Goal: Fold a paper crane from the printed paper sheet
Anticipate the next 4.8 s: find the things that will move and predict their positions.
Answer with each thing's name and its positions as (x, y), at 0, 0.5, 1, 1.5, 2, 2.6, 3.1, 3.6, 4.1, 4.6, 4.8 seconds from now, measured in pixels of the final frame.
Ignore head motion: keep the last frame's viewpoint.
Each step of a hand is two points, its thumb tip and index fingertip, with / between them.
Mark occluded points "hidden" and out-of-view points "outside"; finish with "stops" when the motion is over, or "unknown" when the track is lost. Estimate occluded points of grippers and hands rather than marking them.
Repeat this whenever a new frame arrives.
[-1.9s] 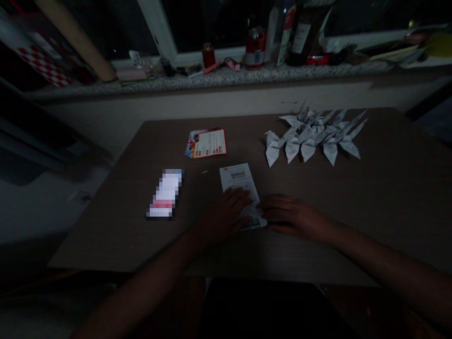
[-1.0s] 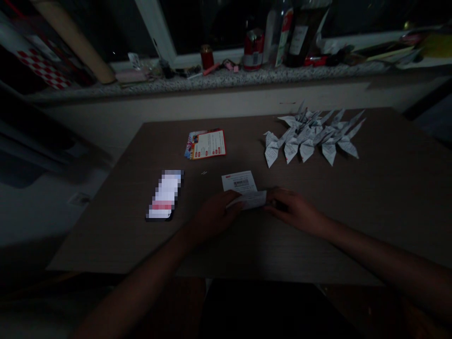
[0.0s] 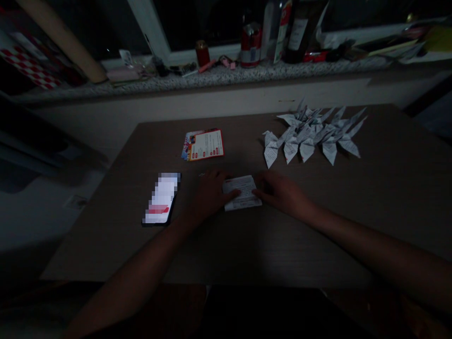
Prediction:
white printed paper sheet: (242, 193) (243, 196) (250, 195) (267, 200) (271, 203) (271, 204) (271, 204) (265, 198) stops
left hand: (238, 191)/(232, 177) (240, 193)/(235, 178) (238, 185)/(240, 177) (256, 190)/(254, 180) (254, 192)/(253, 184) (255, 191)/(255, 185) (255, 190)/(255, 185) (250, 185)/(249, 181) stops
right hand: (255, 191)/(257, 186) (251, 189)/(248, 179) (258, 187)/(256, 176) (271, 184)/(271, 186) (272, 187)/(274, 187) (273, 187)/(275, 186) (272, 186)/(276, 186) (278, 181)/(270, 179) (278, 179)/(273, 182) stops

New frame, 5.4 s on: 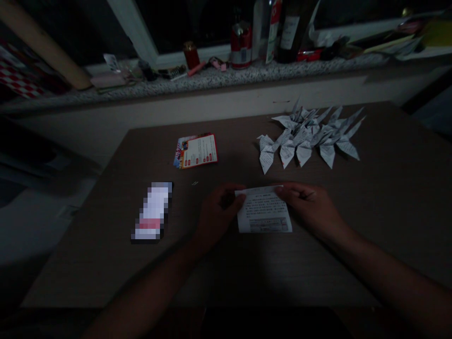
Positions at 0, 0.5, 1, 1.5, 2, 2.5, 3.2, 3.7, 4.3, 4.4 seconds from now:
white printed paper sheet: (263, 209) (262, 210) (264, 211) (265, 211) (266, 224) (263, 214) (264, 228) (257, 208) stops
left hand: (245, 195)/(244, 189) (244, 196)/(244, 190) (245, 199)/(247, 192) (247, 200)/(247, 194) (255, 207)/(256, 208) (251, 201)/(250, 207) (254, 207)/(254, 211) (241, 193)/(238, 202) (239, 194)/(235, 203) (239, 195)/(235, 204)
right hand: (274, 189)/(269, 190) (273, 189)/(268, 189) (273, 190)/(267, 191) (274, 190)/(267, 190) (268, 200)/(261, 202) (266, 198)/(260, 200) (264, 208)/(261, 214) (270, 194)/(262, 193) (274, 194)/(268, 202) (276, 194)/(269, 203)

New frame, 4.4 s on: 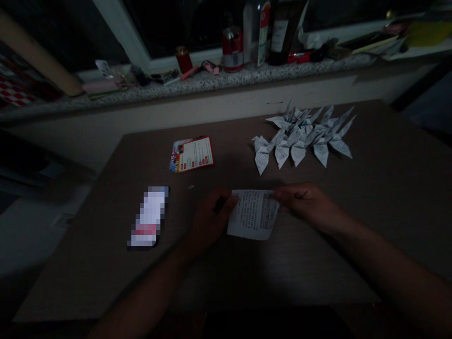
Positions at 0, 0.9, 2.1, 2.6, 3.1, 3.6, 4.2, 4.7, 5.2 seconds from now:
white printed paper sheet: (253, 214) (252, 205) (246, 196) (243, 192) (245, 195) (249, 203) (248, 204) (250, 201) (251, 201)
left hand: (235, 197)/(232, 206) (233, 191)/(231, 202) (226, 185)/(226, 197) (222, 184)/(222, 192) (225, 185)/(226, 194) (235, 192)/(234, 198) (242, 200)/(242, 186) (249, 211)/(247, 190) (250, 212)/(246, 190)
right hand: (272, 195)/(265, 205) (268, 192)/(267, 206) (263, 204)/(261, 212) (264, 205)/(258, 212) (265, 194)/(258, 194) (253, 213)/(242, 188) (254, 212)/(245, 191) (253, 209)/(246, 186) (255, 208)/(248, 185)

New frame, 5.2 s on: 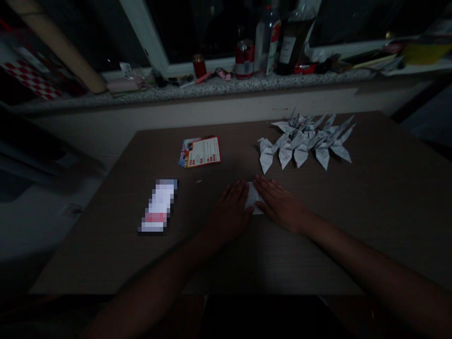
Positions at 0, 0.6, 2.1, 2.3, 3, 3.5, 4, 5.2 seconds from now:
right hand: (258, 204)/(252, 183) (259, 197)/(251, 178) (278, 220)/(267, 196) (280, 221)/(267, 201) (273, 201)/(263, 185) (255, 205)/(246, 185) (259, 205)/(252, 182) (269, 213)/(257, 197)

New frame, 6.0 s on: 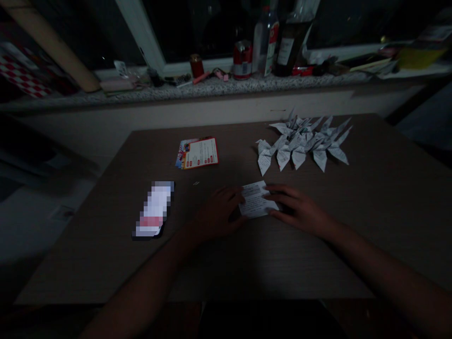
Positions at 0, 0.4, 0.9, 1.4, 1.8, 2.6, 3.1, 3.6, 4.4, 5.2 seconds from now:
white printed paper sheet: (257, 200) (258, 200) (254, 199) (260, 194) (263, 193) (255, 196) (241, 190) (240, 192) (245, 195) (246, 202)
left hand: (245, 219)/(245, 205) (242, 214)/(243, 207) (241, 216)/(245, 204) (238, 197)/(242, 194) (239, 197)/(242, 196) (239, 193)/(236, 194) (223, 185)/(211, 161) (232, 199)/(241, 192) (247, 215)/(252, 205) (254, 227)/(260, 219)
right hand: (272, 212)/(263, 200) (271, 218)/(262, 200) (275, 206)/(267, 203) (276, 195)/(277, 191) (276, 194)/(277, 189) (275, 201)/(275, 198) (272, 211)/(267, 209) (272, 208)/(265, 205) (278, 200)/(274, 203) (263, 188)/(267, 187)

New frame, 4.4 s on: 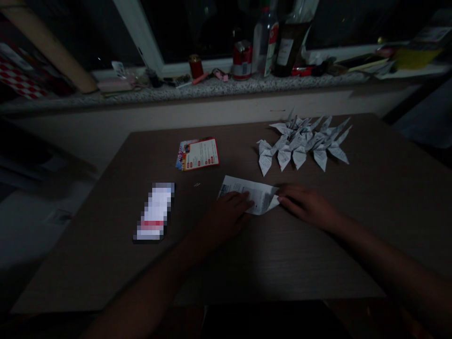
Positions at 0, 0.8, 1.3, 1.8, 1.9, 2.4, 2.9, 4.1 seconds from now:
left hand: (249, 216)/(254, 205) (257, 228)/(262, 219) (259, 231)/(265, 216) (256, 238)/(264, 222) (256, 238)/(264, 222) (252, 233)/(261, 222) (255, 236)/(264, 222) (258, 238)/(267, 216)
right hand: (280, 200)/(276, 203) (265, 188)/(268, 188) (264, 189)/(268, 188) (263, 189)/(268, 187) (263, 189)/(267, 188) (263, 189)/(268, 187) (263, 189)/(268, 187) (266, 212)/(256, 188)

